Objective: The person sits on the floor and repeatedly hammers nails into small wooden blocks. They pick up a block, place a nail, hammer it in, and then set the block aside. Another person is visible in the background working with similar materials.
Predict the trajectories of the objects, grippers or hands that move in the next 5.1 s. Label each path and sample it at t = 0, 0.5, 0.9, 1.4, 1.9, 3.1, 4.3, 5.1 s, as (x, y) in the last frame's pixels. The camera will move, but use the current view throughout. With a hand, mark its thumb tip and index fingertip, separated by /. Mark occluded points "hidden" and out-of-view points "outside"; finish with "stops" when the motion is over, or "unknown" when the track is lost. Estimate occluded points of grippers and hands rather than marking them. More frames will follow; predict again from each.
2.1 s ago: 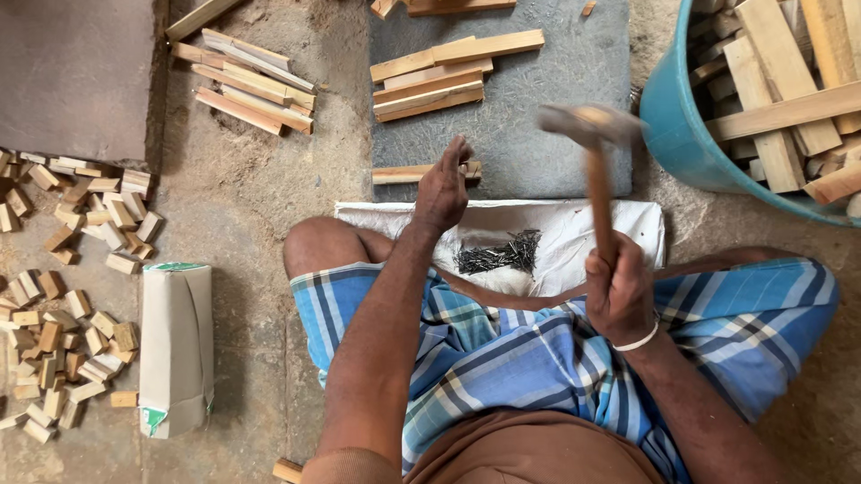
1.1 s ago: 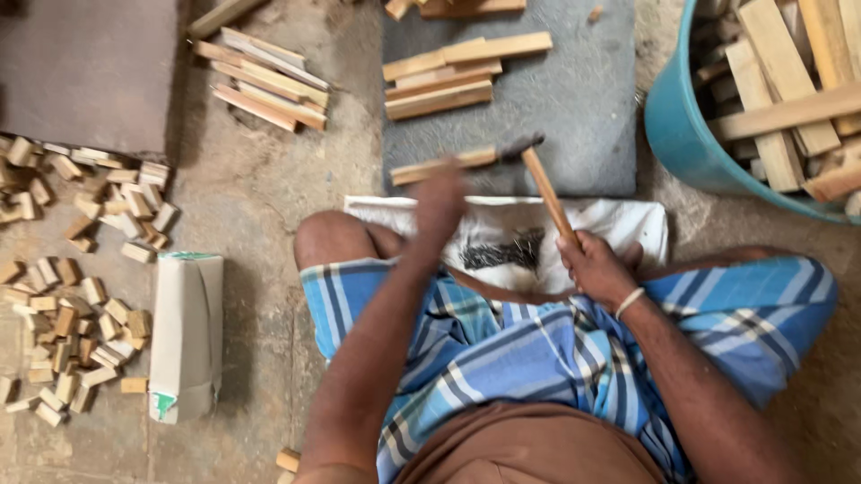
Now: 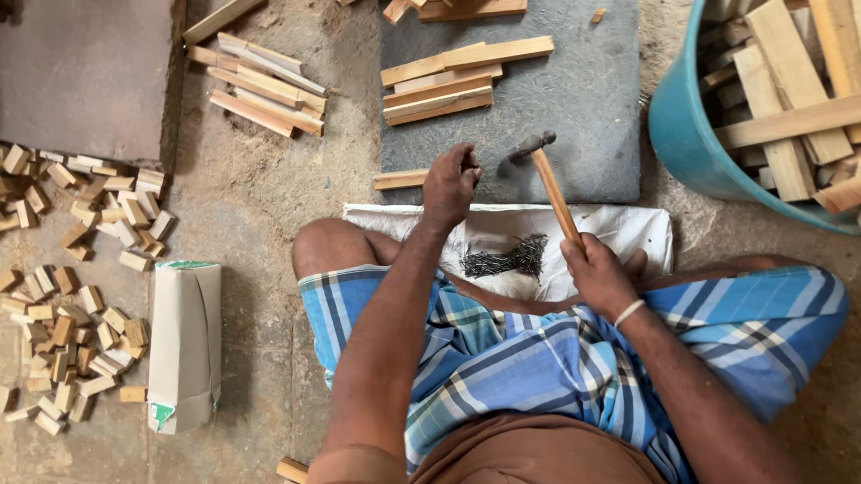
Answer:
hammer with wooden handle: (552, 188) (536, 190) (515, 191) (578, 189) (577, 186) (539, 191) (560, 184) (564, 192)
short pale wooden strip: (425, 177) (425, 177) (423, 176) (257, 105) stops
short tan wooden strip: (439, 106) (439, 106) (439, 106) (441, 104) (457, 171) (435, 165) stops
left hand: (474, 170)/(472, 149) (479, 174)/(471, 147) (478, 178)/(471, 150) (434, 128)/(429, 89) (462, 176)/(464, 166) (518, 249)/(526, 240) (470, 177)/(476, 161) (478, 157)/(479, 135)
right hand: (560, 243)/(566, 255) (561, 248)/(576, 237) (561, 245)/(576, 234) (583, 250)/(583, 265) (578, 245)/(581, 260) (552, 245)/(552, 253) (562, 237)/(563, 246) (566, 249)/(560, 251)

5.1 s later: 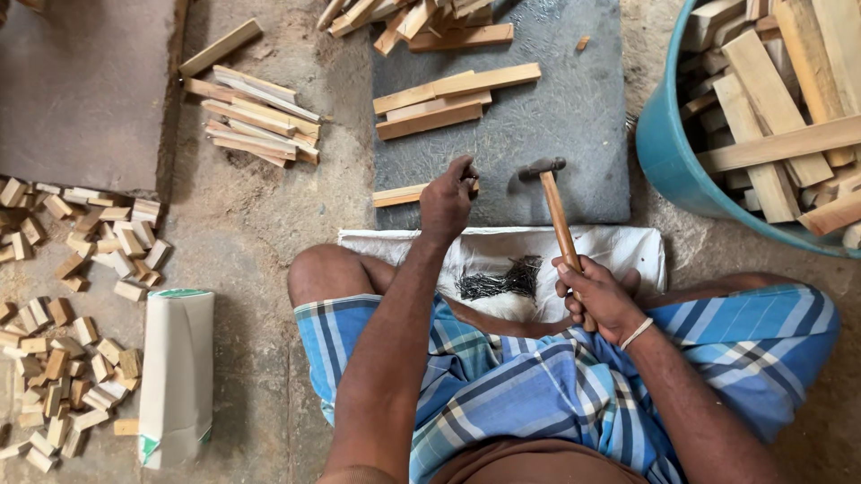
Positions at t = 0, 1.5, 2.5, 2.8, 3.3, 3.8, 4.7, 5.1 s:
hammer with wooden handle: (556, 212) (565, 217) (542, 208) (541, 208) (544, 209) (538, 205) (571, 211) (570, 212)
short tan wooden strip: (424, 192) (429, 169) (430, 191) (430, 191) (427, 196) (429, 197) (268, 142) (268, 142)
short reddish wooden strip: (430, 121) (430, 121) (430, 121) (430, 121) (430, 121) (430, 121) (432, 120) (453, 159)
left hand: (470, 179)/(471, 159) (435, 154)/(423, 145) (499, 271)/(512, 260) (493, 251)/(498, 242) (485, 188)/(479, 165) (487, 194)/(474, 162) (418, 133)/(404, 101) (456, 177)/(455, 167)
right hand: (560, 269)/(554, 270) (566, 277)/(564, 277) (542, 264)/(543, 265) (543, 265)/(543, 267) (550, 264)/(557, 275) (564, 270)/(577, 257) (573, 273)/(574, 284) (570, 267)/(568, 276)

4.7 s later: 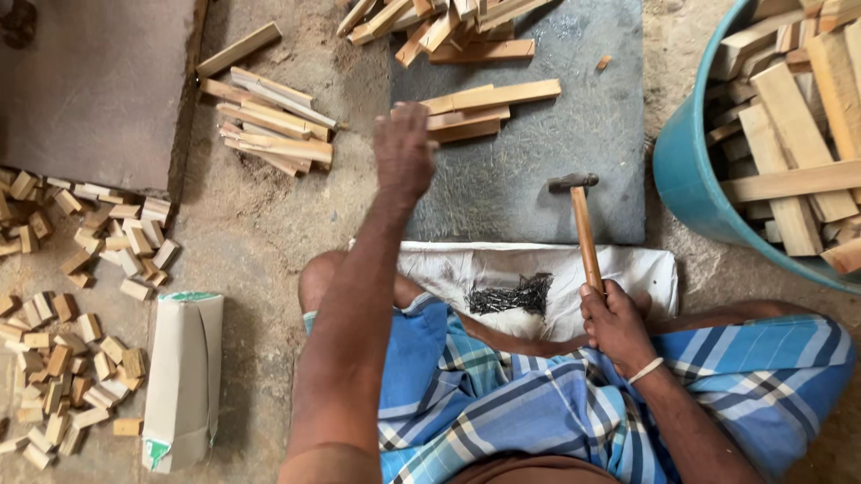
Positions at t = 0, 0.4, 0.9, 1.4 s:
hammer with wooden handle: (584, 229) (583, 229) (580, 230) (551, 231)
short reddish wooden strip: (451, 133) (470, 174) (454, 217) (454, 217)
left hand: (433, 143)/(421, 111) (469, 189)/(469, 179) (479, 234)/(488, 224) (517, 285)/(534, 272)
right hand: (583, 290)/(584, 302) (581, 284)/(578, 293) (581, 285)/(582, 299) (559, 283)/(562, 294)

